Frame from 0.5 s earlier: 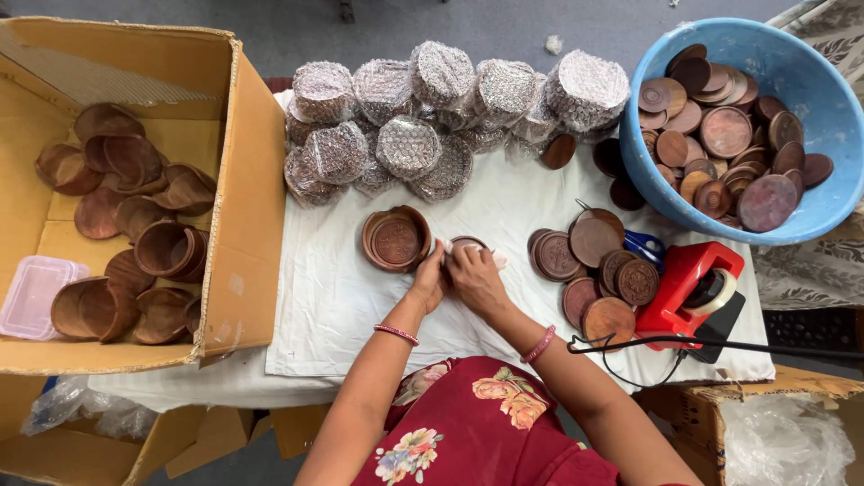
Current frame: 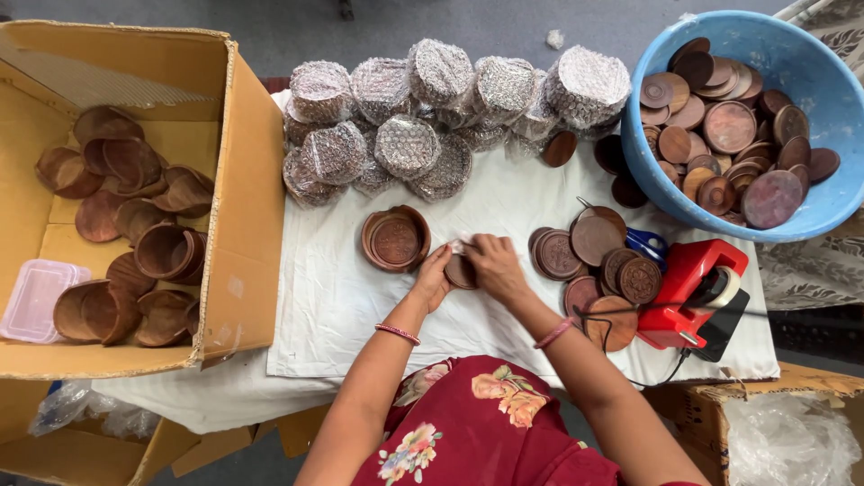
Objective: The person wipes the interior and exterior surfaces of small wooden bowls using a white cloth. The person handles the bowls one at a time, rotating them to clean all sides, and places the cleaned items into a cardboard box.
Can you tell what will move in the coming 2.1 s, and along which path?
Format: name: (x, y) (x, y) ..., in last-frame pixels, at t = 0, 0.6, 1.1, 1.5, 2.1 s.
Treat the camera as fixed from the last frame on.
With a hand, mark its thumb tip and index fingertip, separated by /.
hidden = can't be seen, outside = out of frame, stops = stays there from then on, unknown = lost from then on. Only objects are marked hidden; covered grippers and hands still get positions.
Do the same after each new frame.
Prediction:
small white cloth: (459, 247) (464, 248) (483, 269) (468, 266) (468, 260)
right hand: (474, 260)/(467, 243) (481, 262)/(474, 248) (497, 288)/(487, 273) (468, 294)/(456, 279) (454, 291)/(451, 276)

